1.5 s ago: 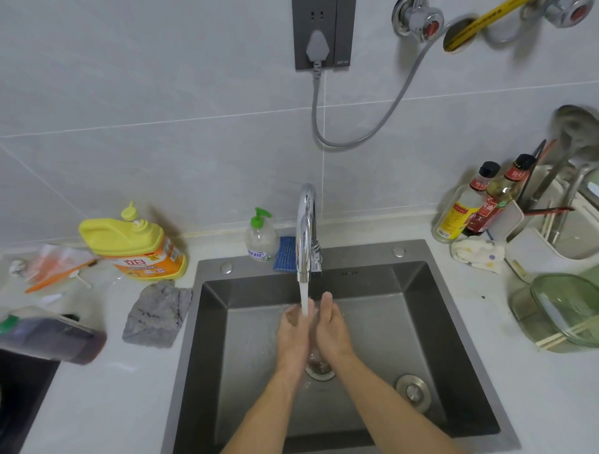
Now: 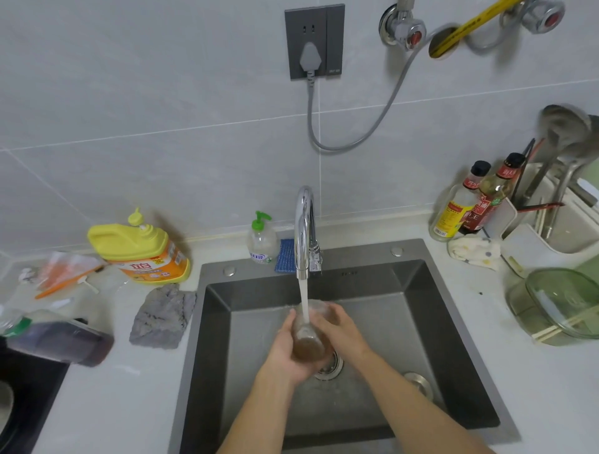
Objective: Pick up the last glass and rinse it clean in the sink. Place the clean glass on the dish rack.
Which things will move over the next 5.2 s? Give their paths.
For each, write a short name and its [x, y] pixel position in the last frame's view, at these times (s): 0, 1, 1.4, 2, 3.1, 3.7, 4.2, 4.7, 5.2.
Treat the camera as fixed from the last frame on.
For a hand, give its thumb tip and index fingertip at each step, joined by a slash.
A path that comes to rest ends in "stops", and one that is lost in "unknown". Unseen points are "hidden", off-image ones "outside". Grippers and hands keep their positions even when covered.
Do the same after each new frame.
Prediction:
amber drinking glass: [312, 334] [303, 326] [310, 329] [305, 319] [285, 327] [291, 320] [326, 331] [343, 353] [326, 345]
left hand: [303, 308]/[324, 325] [287, 316]/[312, 327] [282, 302]/[311, 314] [317, 297]/[313, 310] [301, 313]/[275, 316] [304, 315]/[278, 304] [315, 306]/[317, 329] [346, 319]/[349, 344] [332, 326]/[342, 340]
right hand: [307, 315]/[314, 308] [297, 349]/[305, 321] [297, 307]/[319, 305] [323, 300]/[317, 291] [319, 305]/[314, 286] [311, 293]/[316, 279] [314, 311]/[317, 330] [344, 318]/[340, 344] [320, 335]/[333, 332]

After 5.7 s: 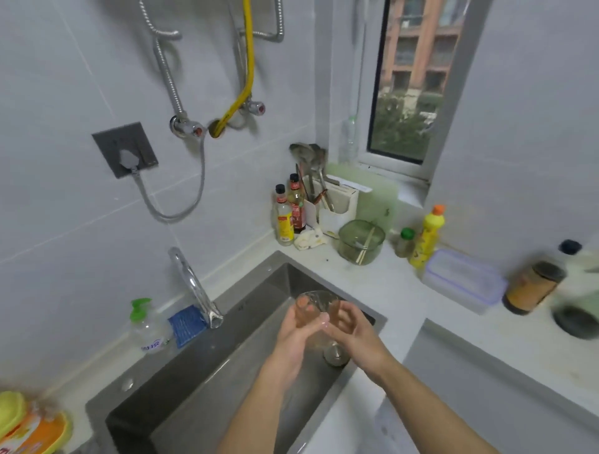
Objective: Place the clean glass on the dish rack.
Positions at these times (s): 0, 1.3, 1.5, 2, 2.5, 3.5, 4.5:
amber drinking glass: [317, 318] outside hidden hidden hidden hidden hidden
left hand: [333, 323]/[318, 305] outside unknown
right hand: [319, 324]/[329, 305] outside unknown

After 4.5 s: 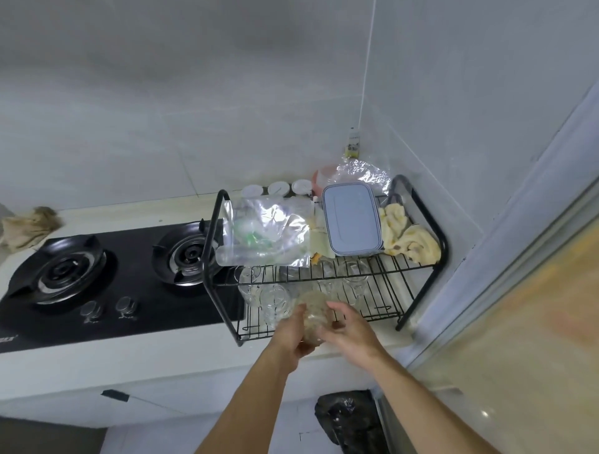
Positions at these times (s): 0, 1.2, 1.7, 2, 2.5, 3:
amber drinking glass: [314, 316] [309, 305] stops
left hand: [302, 304]/[315, 320] [304, 294]/[302, 316] [299, 310]/[297, 319] [280, 308]/[279, 315] [278, 306]/[257, 306] [276, 305]/[255, 301]
right hand: [315, 330]/[326, 302] [311, 292]/[315, 313] [308, 305]/[314, 305] [333, 295]/[341, 298] [355, 289]/[358, 293] [347, 289]/[364, 284]

